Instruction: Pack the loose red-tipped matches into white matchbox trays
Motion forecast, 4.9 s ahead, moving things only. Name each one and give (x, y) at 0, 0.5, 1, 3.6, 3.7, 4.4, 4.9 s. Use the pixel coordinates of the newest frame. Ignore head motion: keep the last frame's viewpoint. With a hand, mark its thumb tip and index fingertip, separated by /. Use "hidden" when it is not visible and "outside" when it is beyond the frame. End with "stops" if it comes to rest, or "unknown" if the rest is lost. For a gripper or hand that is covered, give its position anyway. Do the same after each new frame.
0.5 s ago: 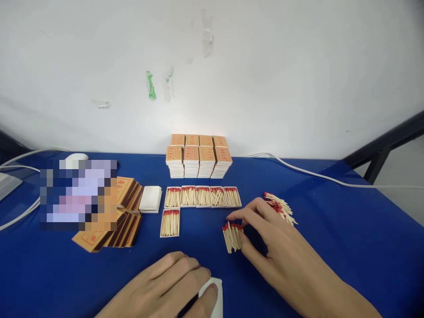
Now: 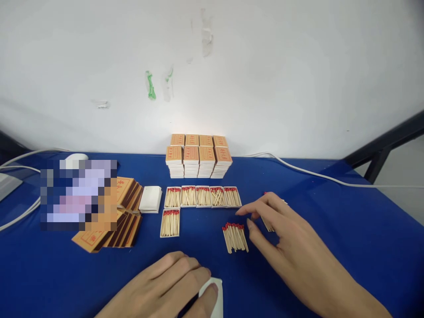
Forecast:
left hand: (211, 305)/(219, 283) (201, 304)/(215, 289) (203, 299)/(216, 287) (223, 308)/(230, 277) (214, 303)/(224, 283) (203, 308)/(216, 291) (217, 301)/(222, 273)
right hand: (251, 216)/(240, 216) (269, 212)/(269, 213) (264, 212)/(269, 226) (239, 232)/(252, 249) (239, 231)/(253, 250) (235, 224)/(249, 240) (270, 210)/(277, 224)

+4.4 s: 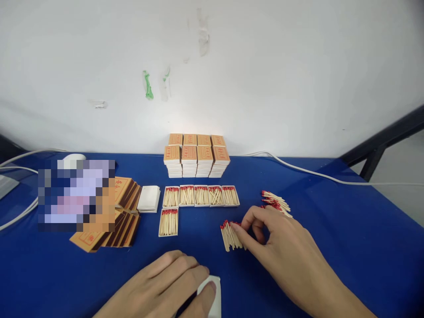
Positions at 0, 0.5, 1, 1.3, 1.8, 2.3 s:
red-tipped match: hidden hidden (255, 217) (256, 218) (261, 218) (243, 230)
left hand: (201, 305)/(214, 289) (215, 299)/(220, 271) unknown
right hand: (233, 223)/(247, 238) (267, 208)/(274, 222) (267, 214)/(268, 229) (264, 216)/(267, 228) (263, 217)/(271, 230) (249, 223)/(247, 236)

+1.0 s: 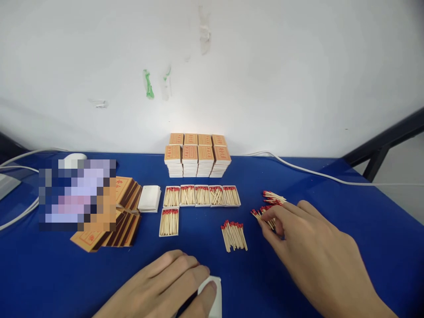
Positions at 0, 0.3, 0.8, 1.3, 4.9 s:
red-tipped match: (256, 217) (257, 218) (262, 218) (244, 231) hidden
right hand: (269, 214)/(269, 229) (265, 216)/(268, 228) (265, 217)/(272, 230) (250, 224)/(248, 237) (265, 218)/(271, 231)

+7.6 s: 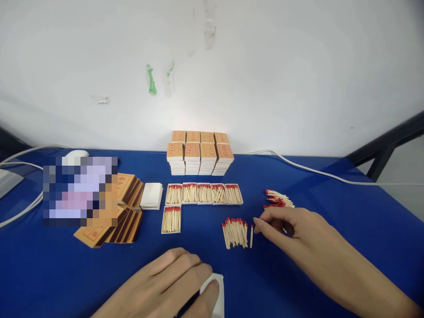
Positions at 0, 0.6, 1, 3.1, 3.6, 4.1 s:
red-tipped match: hidden hidden hidden (259, 213) (257, 212) (247, 219)
right hand: (254, 218)/(262, 237) (273, 212)/(275, 227) (274, 209)/(276, 224) (269, 206)/(272, 222) (262, 212)/(265, 225) (249, 223)/(256, 235)

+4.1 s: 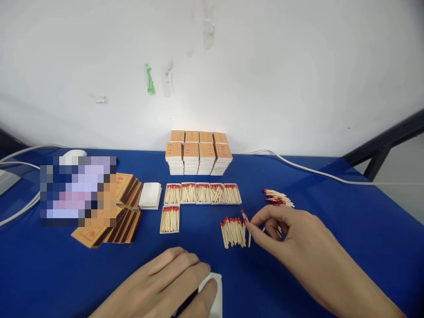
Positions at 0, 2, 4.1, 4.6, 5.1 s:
left hand: (203, 295)/(213, 280) (210, 305)/(220, 284) unknown
right hand: (248, 222)/(255, 235) (229, 240)/(226, 221) (274, 217)/(277, 223) (276, 216)/(275, 226) unknown

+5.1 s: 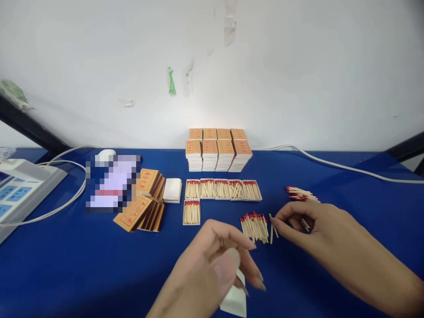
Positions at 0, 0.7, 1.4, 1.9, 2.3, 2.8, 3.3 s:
bunch of red-tipped matches: (254, 228) (256, 225) (255, 223) (255, 225) (255, 228) (259, 227) (266, 220)

